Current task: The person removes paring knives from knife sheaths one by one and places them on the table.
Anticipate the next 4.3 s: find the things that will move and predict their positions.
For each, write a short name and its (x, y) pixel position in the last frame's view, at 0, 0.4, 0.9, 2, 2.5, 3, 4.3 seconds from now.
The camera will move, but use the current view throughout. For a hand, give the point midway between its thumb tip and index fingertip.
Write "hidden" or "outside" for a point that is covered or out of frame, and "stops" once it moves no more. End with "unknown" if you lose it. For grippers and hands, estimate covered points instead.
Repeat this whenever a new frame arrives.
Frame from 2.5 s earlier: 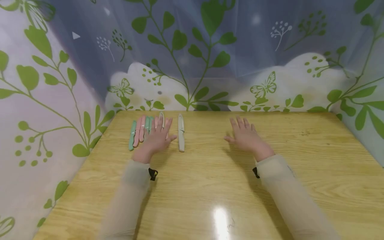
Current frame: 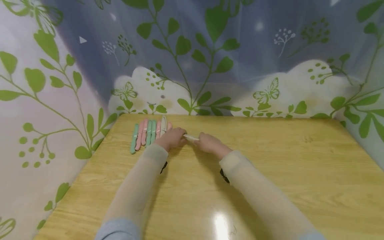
cream-handled paring knife: (197, 140) (212, 143) (230, 148) (235, 146) stops
cream knife sheath: (188, 137) (202, 141) (215, 146) (221, 145) (221, 144) (221, 144) (216, 143)
left hand: (188, 137) (200, 143) (214, 148) (221, 146) (221, 145) (221, 145) (217, 144)
right hand: (198, 141) (213, 144) (230, 150) (232, 149) stops

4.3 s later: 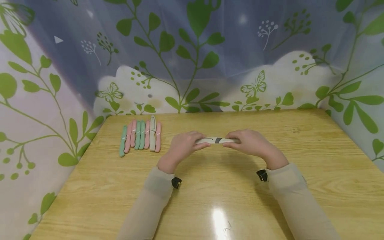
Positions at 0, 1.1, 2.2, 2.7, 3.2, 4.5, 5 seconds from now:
cream-handled paring knife: (224, 141) (228, 140) (231, 139) (233, 139) (234, 138) stops
right hand: (223, 144) (226, 142) (229, 141) (231, 141) (232, 141) (234, 140) (235, 140)

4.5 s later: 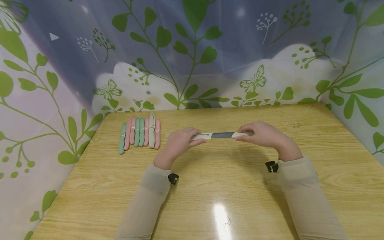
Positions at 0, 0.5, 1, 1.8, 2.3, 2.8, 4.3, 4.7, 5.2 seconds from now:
cream-handled paring knife: (235, 135) (236, 135) (237, 134) (239, 133) (244, 130) (247, 126) (210, 125) stops
cream knife sheath: (202, 136) (201, 136) (200, 136) (199, 135) (196, 133) (193, 131) (189, 119) (191, 118) (194, 117)
left hand: (203, 137) (203, 137) (202, 137) (201, 137) (197, 134) (194, 131) (189, 126) (191, 120) (195, 119)
right hand: (233, 136) (234, 136) (235, 135) (237, 134) (242, 131) (245, 127) (210, 130) (206, 129) (206, 130)

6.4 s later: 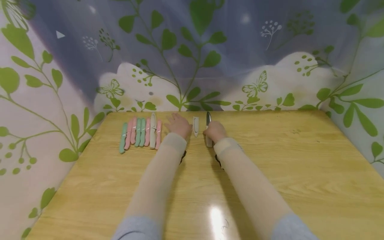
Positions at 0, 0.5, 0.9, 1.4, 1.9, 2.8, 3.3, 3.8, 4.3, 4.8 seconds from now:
pink-handled paring knife: (158, 135) hidden hidden hidden hidden hidden (190, 124) (210, 131) (214, 135) (215, 135)
pink knife sheath: (159, 125) (159, 125) (159, 125) (159, 124) (162, 124) (188, 121) (202, 119) (218, 129) (221, 133) (223, 135)
left hand: (185, 120) (173, 124) (167, 134) (159, 134) (164, 133) unknown
right hand: (206, 133) (206, 132) (206, 132) (206, 132) (206, 132) (212, 119) (215, 123) (218, 129) (218, 134) (219, 138)

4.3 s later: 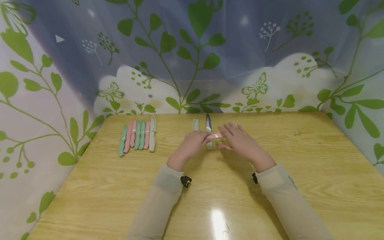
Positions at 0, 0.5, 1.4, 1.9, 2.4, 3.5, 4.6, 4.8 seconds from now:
pink knife sheath: (221, 135) (223, 137) (224, 139) (225, 139) (226, 139) (228, 138) stops
right hand: (217, 136) (219, 140) (221, 140) (221, 140) (222, 140) (224, 140) (226, 139) (227, 139)

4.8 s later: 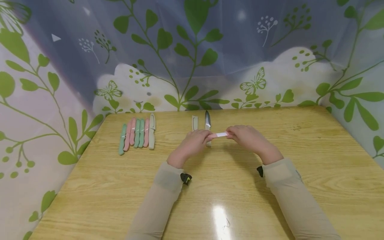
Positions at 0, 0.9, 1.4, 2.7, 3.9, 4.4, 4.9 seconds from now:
pink-handled paring knife: (215, 135) (214, 136) (214, 135) (211, 132) hidden (225, 121) (223, 127)
pink knife sheath: (229, 134) (230, 134) (232, 133) (244, 125) (229, 124) stops
left hand: (213, 137) (213, 138) (213, 137) (209, 135) (219, 126) (221, 129) unknown
right hand: (226, 135) (227, 136) (228, 134) (239, 127) (230, 127) stops

